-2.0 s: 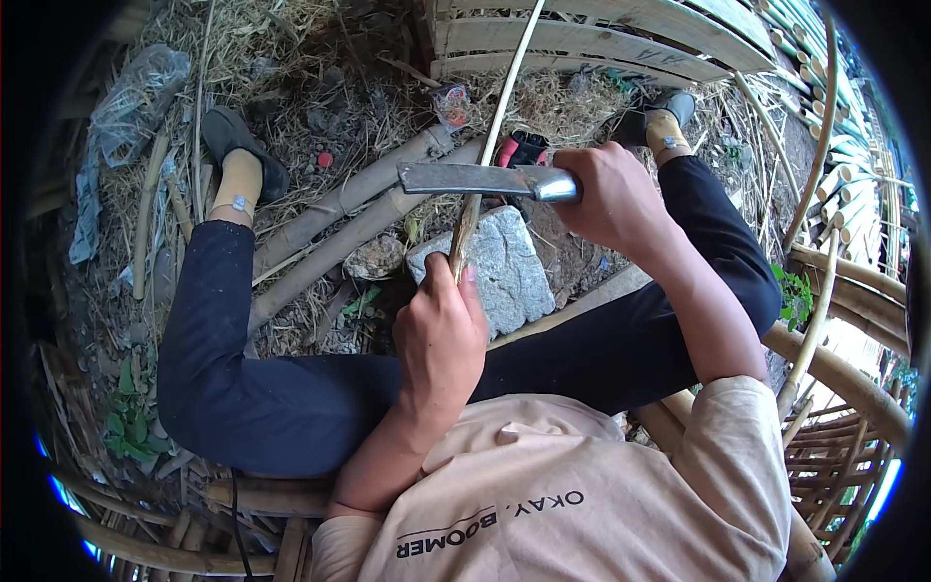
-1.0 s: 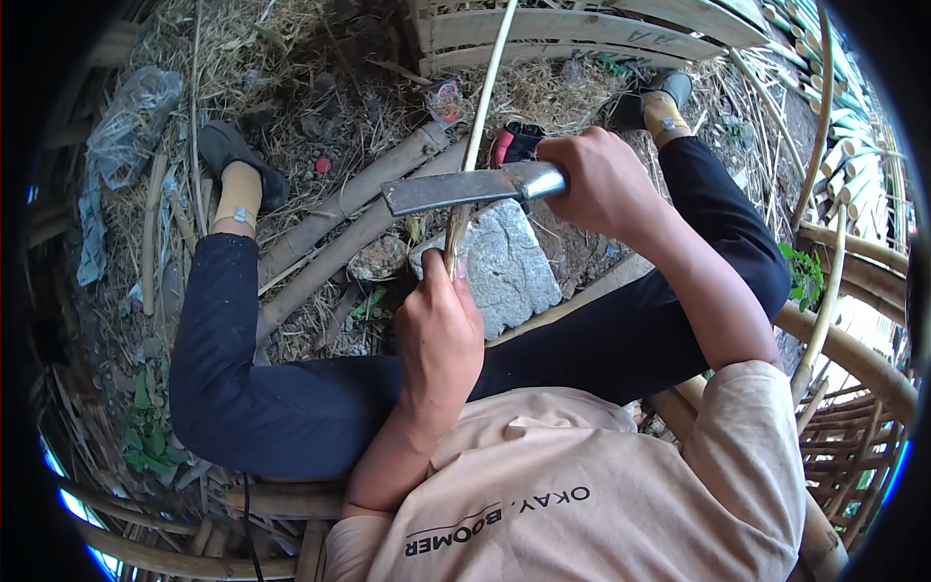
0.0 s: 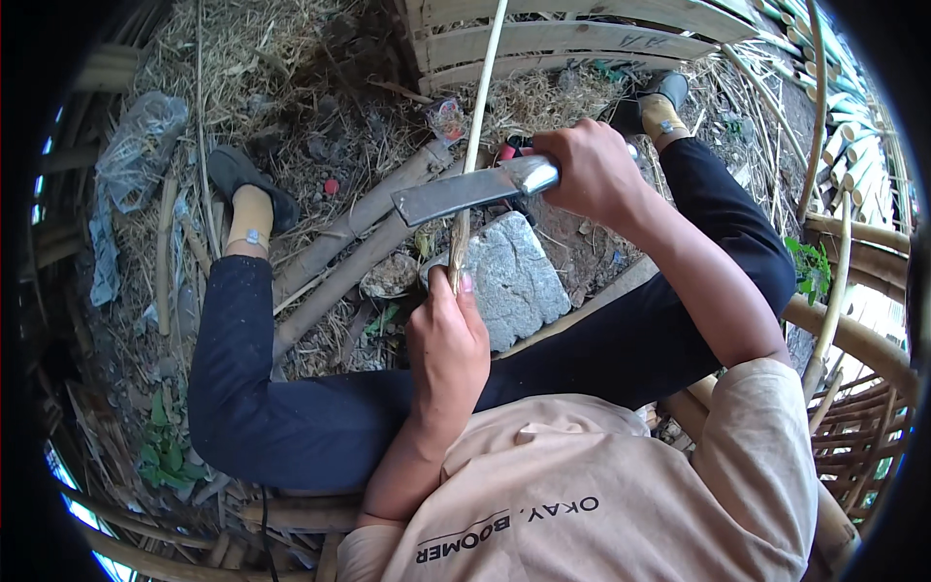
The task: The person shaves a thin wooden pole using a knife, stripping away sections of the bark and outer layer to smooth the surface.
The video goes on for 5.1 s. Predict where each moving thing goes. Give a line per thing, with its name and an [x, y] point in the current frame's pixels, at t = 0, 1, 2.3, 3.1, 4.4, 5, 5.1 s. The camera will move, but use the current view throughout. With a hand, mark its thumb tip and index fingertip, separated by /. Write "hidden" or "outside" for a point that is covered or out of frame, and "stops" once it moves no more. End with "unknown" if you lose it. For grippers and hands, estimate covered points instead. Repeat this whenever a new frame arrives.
large steel knife with metal handle: [495, 183] [580, 56] [551, 123] [578, 62] [510, 190] [531, 172] [573, 78]
thin pale wooden pole: [463, 221] [477, 196] [474, 198] [463, 202] [481, 171] [485, 153] [483, 180]
right hand: [547, 178]/[543, 166] [613, 91]/[608, 80] [598, 140]/[594, 128] [612, 102]/[618, 98] [563, 182]/[563, 175] [582, 151]/[579, 140] [617, 119]/[612, 103]

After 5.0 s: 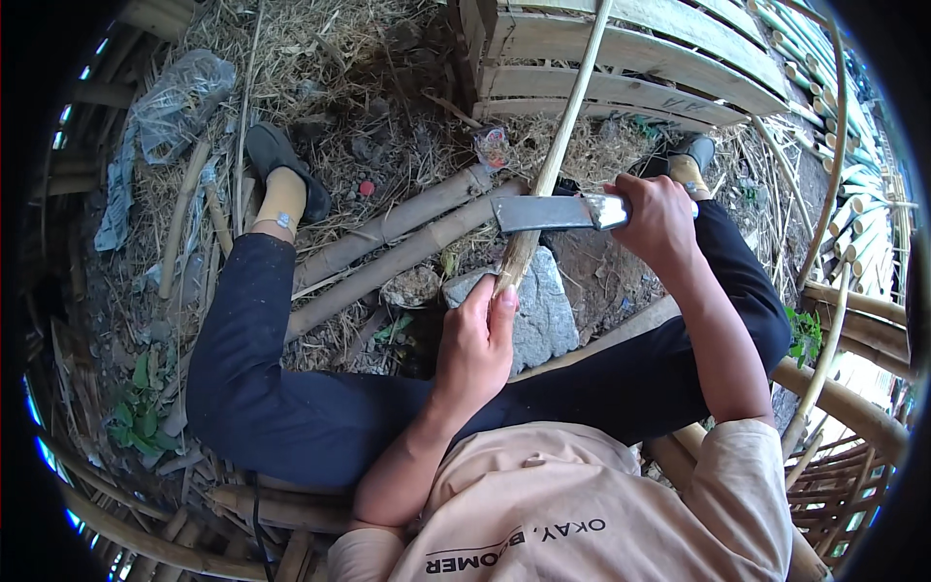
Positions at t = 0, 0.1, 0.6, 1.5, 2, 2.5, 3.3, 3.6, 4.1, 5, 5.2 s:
large steel knife with metal handle: [570, 212] [623, 133] [545, 237] [652, 118] [558, 231] [659, 122] [536, 243] [532, 254] [544, 235] [538, 242] [560, 207]
thin pale wooden pole: [541, 189] [535, 213] [528, 213] [533, 226] [539, 206] [552, 231] [524, 212] [521, 220] [524, 212] [518, 216] [515, 239]
left hand: [511, 290]/[508, 310] [508, 298]/[506, 319] [510, 297]/[504, 305] [510, 309]/[503, 316] [512, 298]/[513, 318] [525, 305]/[522, 323] [504, 300]/[502, 302] stops
right hand: [620, 202]/[619, 191] [655, 177]/[653, 161] [595, 240]/[596, 232] [665, 156]/[668, 146] [600, 246]/[593, 232] [651, 157]/[666, 169] [581, 263]/[583, 246] [577, 264]/[578, 251] [580, 256]/[582, 247] [584, 241]/[578, 229] [604, 218]/[598, 206]

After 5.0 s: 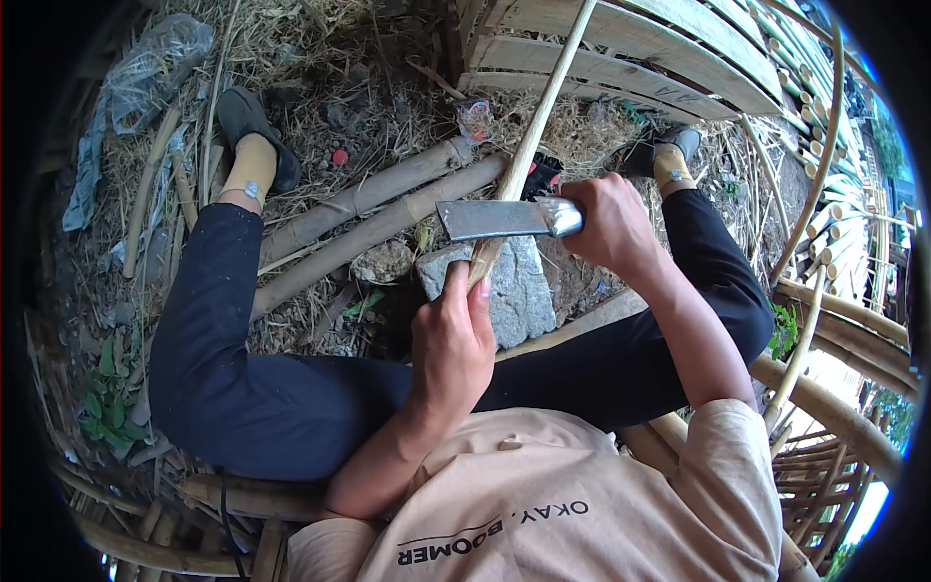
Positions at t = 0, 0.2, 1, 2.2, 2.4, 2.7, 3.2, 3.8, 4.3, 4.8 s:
large steel knife with metal handle: [524, 218] [549, 185] [550, 128] [574, 134] [528, 165] [528, 170] [522, 180] [619, 118] [514, 166] [514, 171]
thin pale wooden pole: [509, 189] [505, 213] [478, 192] [505, 174] [499, 186] [498, 191] [482, 195] [521, 203] [503, 193] [503, 201]
left hand: [488, 280]/[480, 273] [489, 277]/[482, 274] [465, 256]/[468, 267] [479, 217]/[491, 253] [482, 216]/[493, 252] [482, 222]/[490, 257] [470, 229]/[469, 256] [494, 238]/[499, 272] [482, 229]/[490, 257] [483, 229]/[493, 259]
right hand: [572, 220]/[566, 209] [594, 199]/[589, 186] [564, 185]/[594, 185] [582, 170]/[583, 167] [557, 195]/[563, 188] [556, 201]/[563, 192] [559, 209]/[559, 198] [619, 156]/[624, 157] [550, 207]/[554, 200] [546, 206]/[555, 202]

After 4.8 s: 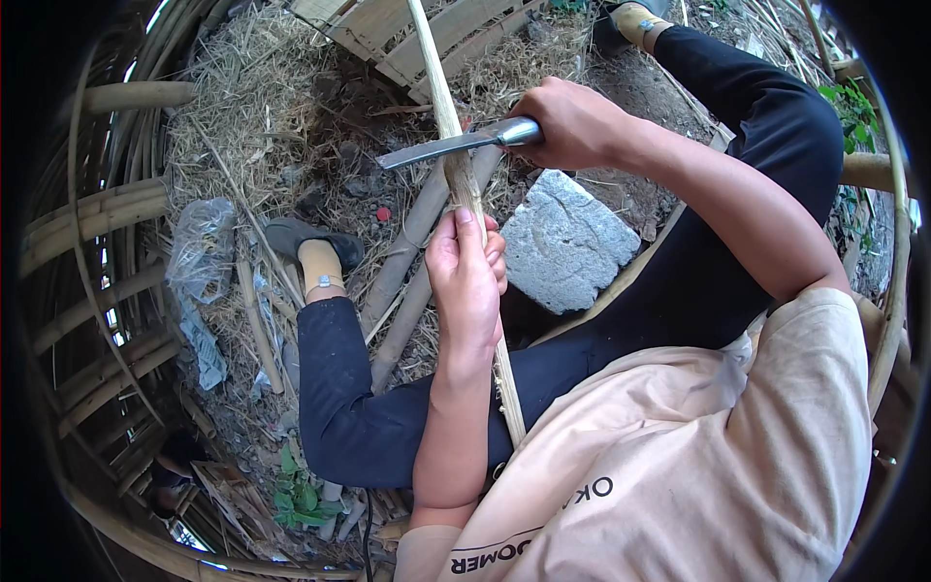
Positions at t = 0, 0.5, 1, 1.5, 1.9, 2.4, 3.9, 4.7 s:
large steel knife with metal handle: [474, 140] [497, 55] [478, 145] [480, 143] [483, 141] [484, 141] [471, 155] [478, 147]
thin pale wooden pole: [461, 175] [467, 169] [470, 178] [470, 179] [471, 179] [471, 181] [450, 190] [457, 189]
left hand: [461, 206]/[491, 223] [472, 214]/[502, 234] [475, 207]/[500, 223] [494, 202]/[502, 215] [453, 194]/[499, 207] [452, 191]/[510, 208] [468, 215]/[468, 229] [474, 224]/[468, 230]
right hand: [524, 146]/[532, 136] [548, 74]/[548, 70] [535, 142]/[515, 133] [535, 145]/[517, 135] [532, 142]/[520, 135] [529, 143]/[526, 140] [513, 165]/[514, 151] [533, 144]/[529, 134]

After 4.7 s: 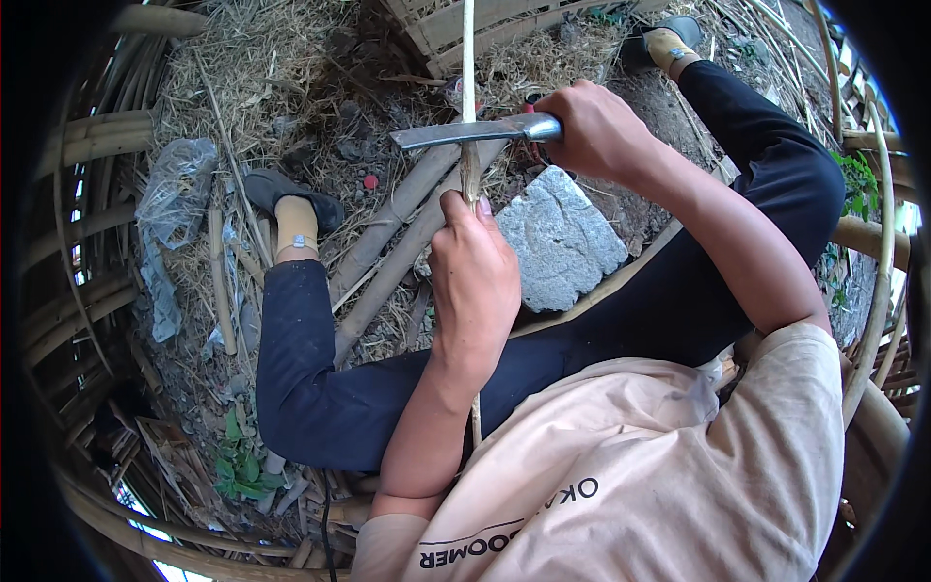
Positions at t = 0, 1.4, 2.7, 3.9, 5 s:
large steel knife with metal handle: [495, 129] [491, 98] [563, 3] [498, 140] [494, 117]
thin pale wooden pole: [470, 166] [468, 145] [472, 151] [471, 172] [470, 161]
right hand: [550, 138]/[547, 128] [555, 95]/[557, 90] [608, 40]/[605, 34] [546, 144]/[537, 132] [548, 111]/[543, 98]

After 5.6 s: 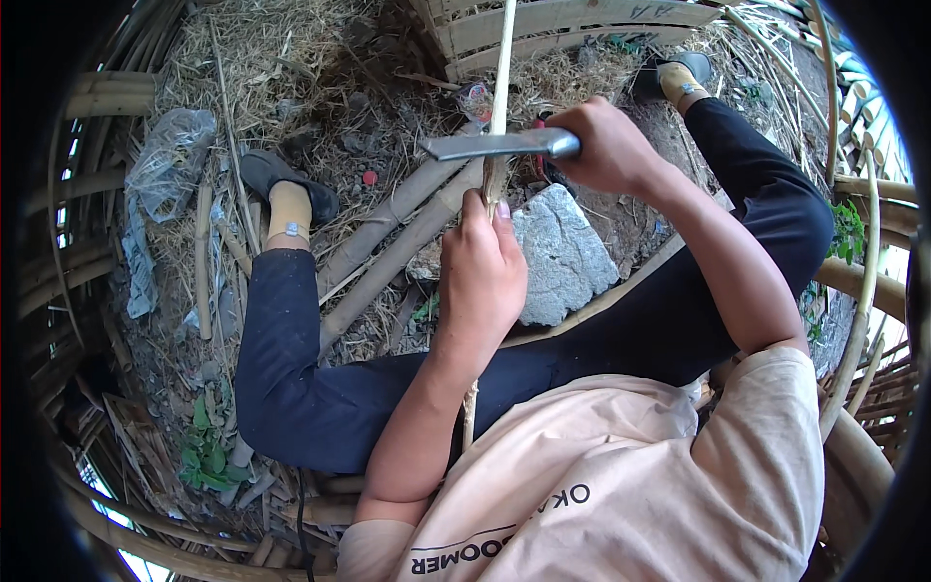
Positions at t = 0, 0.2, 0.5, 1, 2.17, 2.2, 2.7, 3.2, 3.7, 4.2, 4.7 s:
large steel knife with metal handle: [515, 144] [518, 146] [522, 147] [524, 126] [523, 99] [539, 75] [527, 120] [571, 41] [521, 114] [539, 68] [587, 23]
right hand: [558, 152]/[553, 143] [561, 158]/[556, 150] [560, 165]/[556, 155] [571, 131]/[571, 127] [584, 112]/[585, 109] [589, 104]/[590, 100] [578, 136]/[579, 130] [613, 77]/[612, 72] [571, 134]/[577, 124] [594, 89]/[589, 75] [597, 52]/[612, 59]

